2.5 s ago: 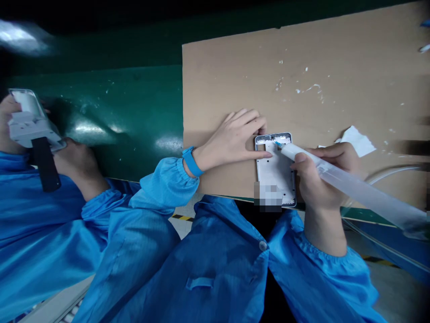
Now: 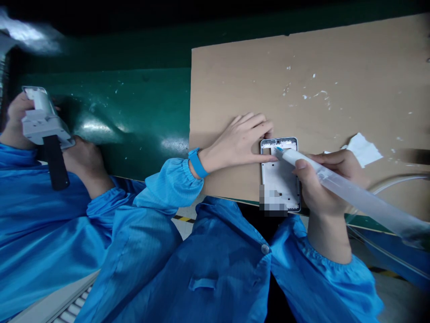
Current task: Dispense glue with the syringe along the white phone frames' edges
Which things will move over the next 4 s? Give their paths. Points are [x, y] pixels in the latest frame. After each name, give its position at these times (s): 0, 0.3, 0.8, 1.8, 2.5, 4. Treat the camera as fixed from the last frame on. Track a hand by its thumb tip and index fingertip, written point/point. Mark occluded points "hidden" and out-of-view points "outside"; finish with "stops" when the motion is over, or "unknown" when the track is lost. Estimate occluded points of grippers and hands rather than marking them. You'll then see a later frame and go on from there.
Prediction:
white phone frame: [280, 175] [280, 175] [281, 175] [280, 175] [280, 175] outside
left hand: [278, 160]/[267, 143] [279, 159]/[268, 143] [278, 159]/[267, 144] [277, 158]/[267, 143] [277, 158]/[267, 143] [221, 78]/[214, 77]
right hand: [294, 161]/[306, 164] [293, 161]/[305, 163] [292, 160]/[303, 161] [291, 159]/[303, 159] [292, 160]/[304, 160] [315, 158]/[316, 161]

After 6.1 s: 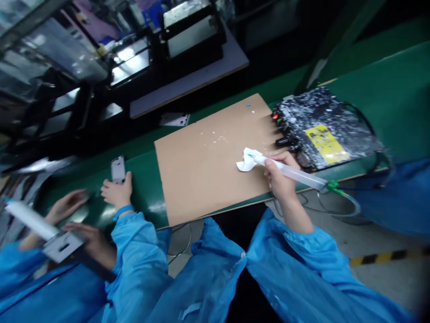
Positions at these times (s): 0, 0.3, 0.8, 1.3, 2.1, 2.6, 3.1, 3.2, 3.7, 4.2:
glue syringe with blue tip and green cap: [292, 172] [293, 173] [293, 180] [275, 186] [244, 182] stops
white phone frame: [118, 170] [141, 162] [217, 183] [225, 188] stops
left hand: [134, 171]/[121, 177] [149, 174]/[128, 170] [209, 182]/[198, 167] [221, 183]/[215, 166] stops
right hand: [264, 159]/[269, 161] [265, 158]/[269, 162] [264, 167]/[272, 170] [244, 174]/[253, 170] [221, 177]/[230, 174] stops

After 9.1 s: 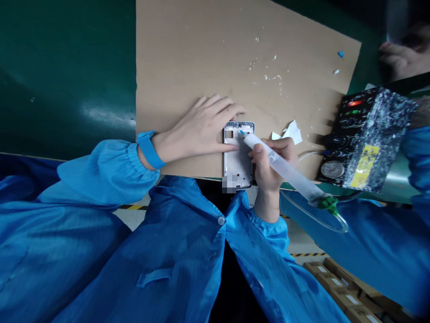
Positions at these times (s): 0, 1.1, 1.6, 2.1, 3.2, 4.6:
glue syringe with blue tip and green cap: [283, 168] [281, 168] [279, 167] [278, 166] [293, 170] [276, 192]
white phone frame: [239, 156] [238, 156] [238, 156] [238, 156] [255, 151] outside
left hand: [238, 146]/[247, 116] [240, 147]/[247, 117] [240, 147]/[247, 118] [240, 147]/[246, 118] [229, 128]/[232, 88] [262, 146]/[258, 142]
right hand: [255, 146]/[262, 147] [253, 146]/[260, 147] [252, 147]/[260, 146] [250, 145]/[259, 144] [277, 142]/[272, 144] [268, 166]/[269, 170]

